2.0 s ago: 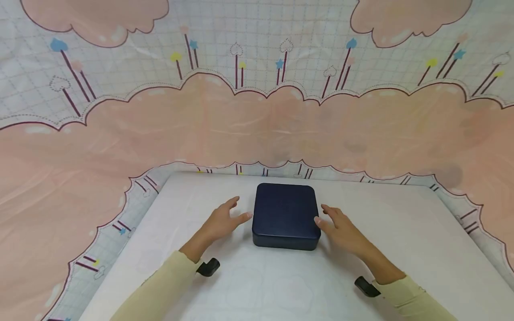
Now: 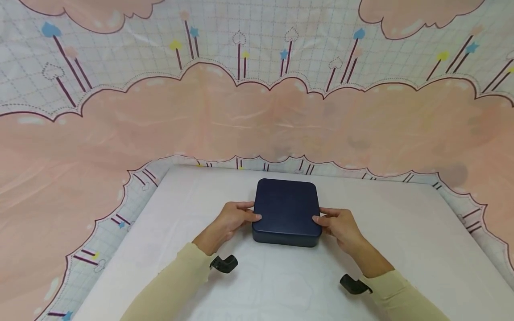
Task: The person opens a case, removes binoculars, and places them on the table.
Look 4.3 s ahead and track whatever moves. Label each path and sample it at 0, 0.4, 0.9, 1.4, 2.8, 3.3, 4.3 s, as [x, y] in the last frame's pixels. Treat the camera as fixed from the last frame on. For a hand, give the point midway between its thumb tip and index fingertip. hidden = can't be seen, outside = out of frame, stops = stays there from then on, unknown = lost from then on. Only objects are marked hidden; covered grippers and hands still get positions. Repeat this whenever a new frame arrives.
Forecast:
navy square case lid: [287, 207] [287, 203] [281, 201] [265, 196] [221, 193] [212, 193] [192, 200]
left hand: [254, 210] [253, 207] [247, 202] [231, 200] [188, 198] [178, 199] [157, 205]
right hand: [310, 213] [311, 211] [307, 209] [292, 204] [247, 199] [236, 200] [217, 208]

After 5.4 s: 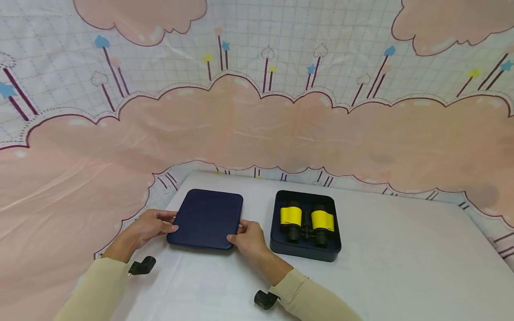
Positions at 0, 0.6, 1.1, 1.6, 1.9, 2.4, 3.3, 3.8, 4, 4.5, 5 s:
left hand: [172, 222] [169, 223] [170, 226] [176, 219] [186, 215] [211, 210] [250, 205] [257, 209] [260, 213] [265, 216] [268, 218]
right hand: [228, 228] [224, 230] [224, 238] [229, 229] [230, 228] [247, 221] [273, 211] [281, 209] [284, 210] [292, 210] [291, 215]

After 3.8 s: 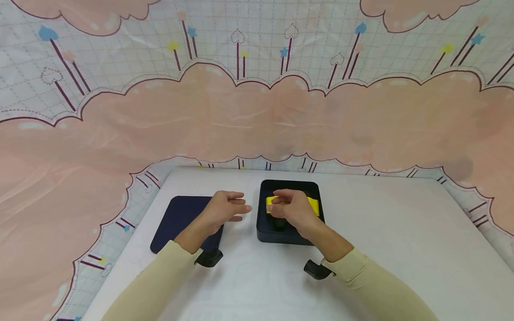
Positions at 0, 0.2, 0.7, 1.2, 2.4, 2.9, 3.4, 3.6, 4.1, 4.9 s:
left hand: [242, 201] [245, 204] [250, 207] [254, 209] [256, 215] stops
right hand: [265, 199] [269, 200] [276, 199] [276, 204] [267, 209] [271, 208] [283, 214] stops

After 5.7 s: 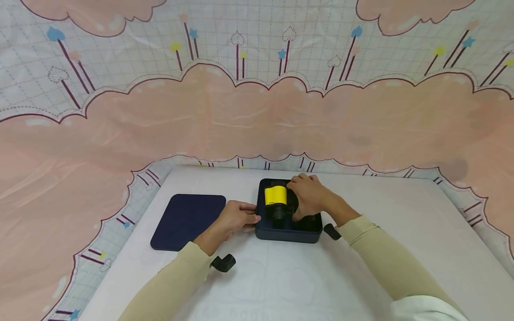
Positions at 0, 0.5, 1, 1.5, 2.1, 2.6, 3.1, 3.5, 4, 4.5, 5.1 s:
yellow and black binoculars: [292, 201] [302, 197] [314, 196] [327, 196] [339, 195] [348, 197] [355, 198] [360, 200] [363, 203] [365, 205] [365, 207]
right hand: [283, 204] [293, 200] [305, 199] [319, 197] [329, 198] [338, 200] [345, 202] [350, 204] [354, 206] stops

